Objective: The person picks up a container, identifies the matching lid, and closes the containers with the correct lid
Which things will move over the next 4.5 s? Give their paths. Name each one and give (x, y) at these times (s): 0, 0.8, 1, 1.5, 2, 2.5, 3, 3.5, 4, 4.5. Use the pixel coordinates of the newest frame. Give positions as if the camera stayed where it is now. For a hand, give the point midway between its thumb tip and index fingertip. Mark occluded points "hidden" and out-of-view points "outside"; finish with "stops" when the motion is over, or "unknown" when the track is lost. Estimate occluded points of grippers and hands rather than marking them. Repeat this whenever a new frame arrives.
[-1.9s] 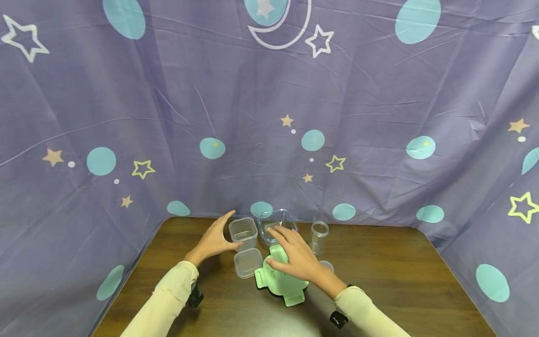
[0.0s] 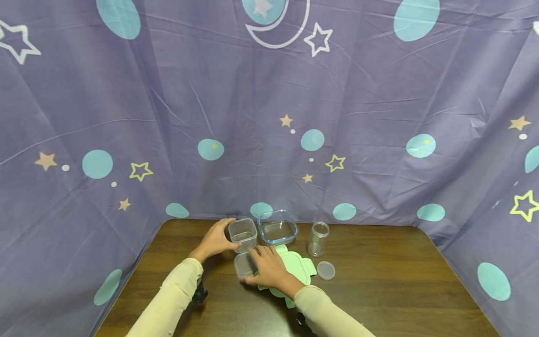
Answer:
clear square plastic container: (243, 234) (241, 233) (241, 232) (239, 232) (235, 230) (233, 224) (236, 219) stops
translucent square plastic lid: (248, 265) (248, 265) (247, 264) (247, 264) (243, 266) (242, 269) stops
left hand: (231, 232) (230, 232) (230, 231) (228, 229) (224, 228) (221, 222) (225, 217) stops
right hand: (239, 263) (237, 265) (237, 264) (237, 263) (234, 266) (232, 269) (231, 270) stops

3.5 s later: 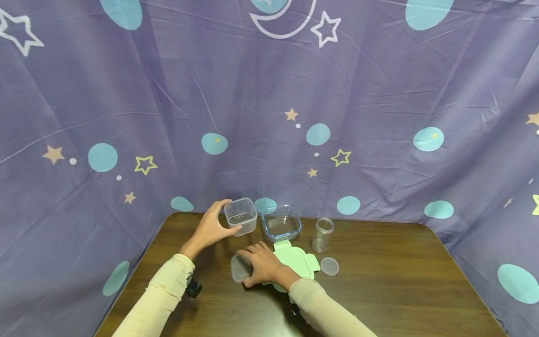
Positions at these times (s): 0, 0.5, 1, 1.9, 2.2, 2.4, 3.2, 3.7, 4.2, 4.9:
clear square plastic container: (241, 216) (240, 216) (242, 215) (250, 234) (249, 237) (250, 235) (250, 225) stops
translucent square plastic lid: (243, 267) (244, 268) (244, 267) (245, 266) (244, 267) (245, 266) (244, 268) (244, 267) (241, 258) (261, 245)
left hand: (230, 214) (229, 214) (231, 213) (238, 230) (238, 233) (238, 232) (237, 222) stops
right hand: (234, 268) (236, 270) (236, 268) (234, 263) (234, 264) (235, 263) (232, 263) (233, 258) (231, 254) (253, 245)

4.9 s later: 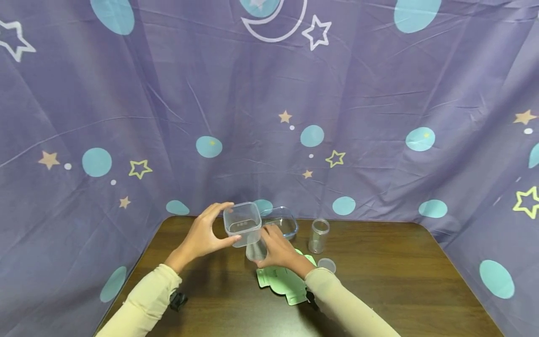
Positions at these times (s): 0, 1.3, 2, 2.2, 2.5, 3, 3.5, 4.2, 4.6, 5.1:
clear square plastic container: (243, 224) (266, 268) (275, 293) (274, 295) (273, 298) (275, 304) (279, 304) (290, 301) stops
translucent square plastic lid: (257, 247) (284, 226) (294, 229) (296, 230) (295, 233) (297, 237) (299, 244) (296, 259) (296, 263) (298, 269)
left hand: (231, 222) (256, 264) (265, 286) (265, 289) (263, 295) (264, 300) (269, 301) (279, 297) stops
right hand: (249, 247) (275, 226) (283, 228) (285, 229) (285, 232) (286, 237) (286, 242) (284, 256) (285, 261) (285, 266)

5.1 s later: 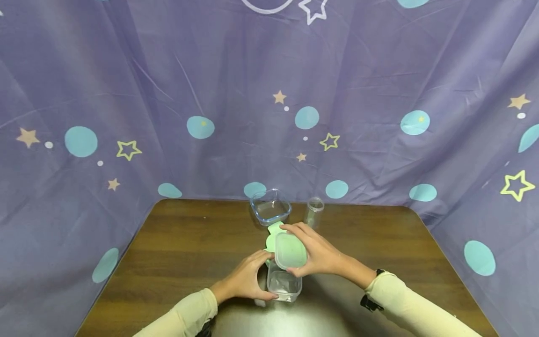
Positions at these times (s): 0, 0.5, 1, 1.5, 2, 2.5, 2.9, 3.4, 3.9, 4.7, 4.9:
translucent square plastic lid: (291, 252) (291, 255) (288, 260) (287, 263) (287, 264) (287, 264) (287, 266) (286, 267) stops
right hand: (278, 249) (279, 253) (276, 257) (274, 260) (272, 261) (272, 262) (272, 263) (272, 264) (272, 264) (272, 270) (271, 270)

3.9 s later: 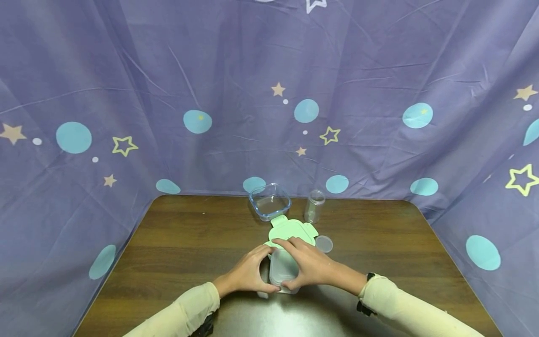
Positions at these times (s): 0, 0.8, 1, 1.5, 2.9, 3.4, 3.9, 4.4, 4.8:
right hand: (271, 261) (271, 267) (271, 268) (274, 268) (275, 268) (275, 268) (275, 269) (278, 269) (281, 269)

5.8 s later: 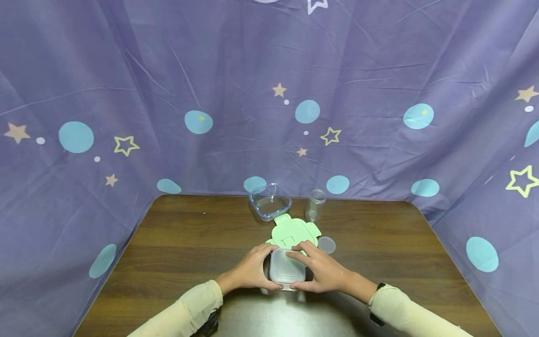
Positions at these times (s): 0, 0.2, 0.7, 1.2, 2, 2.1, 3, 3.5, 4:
right hand: (282, 270) (282, 270) (283, 272) (284, 270) (276, 268) (273, 267) (271, 268) (276, 266) (286, 267)

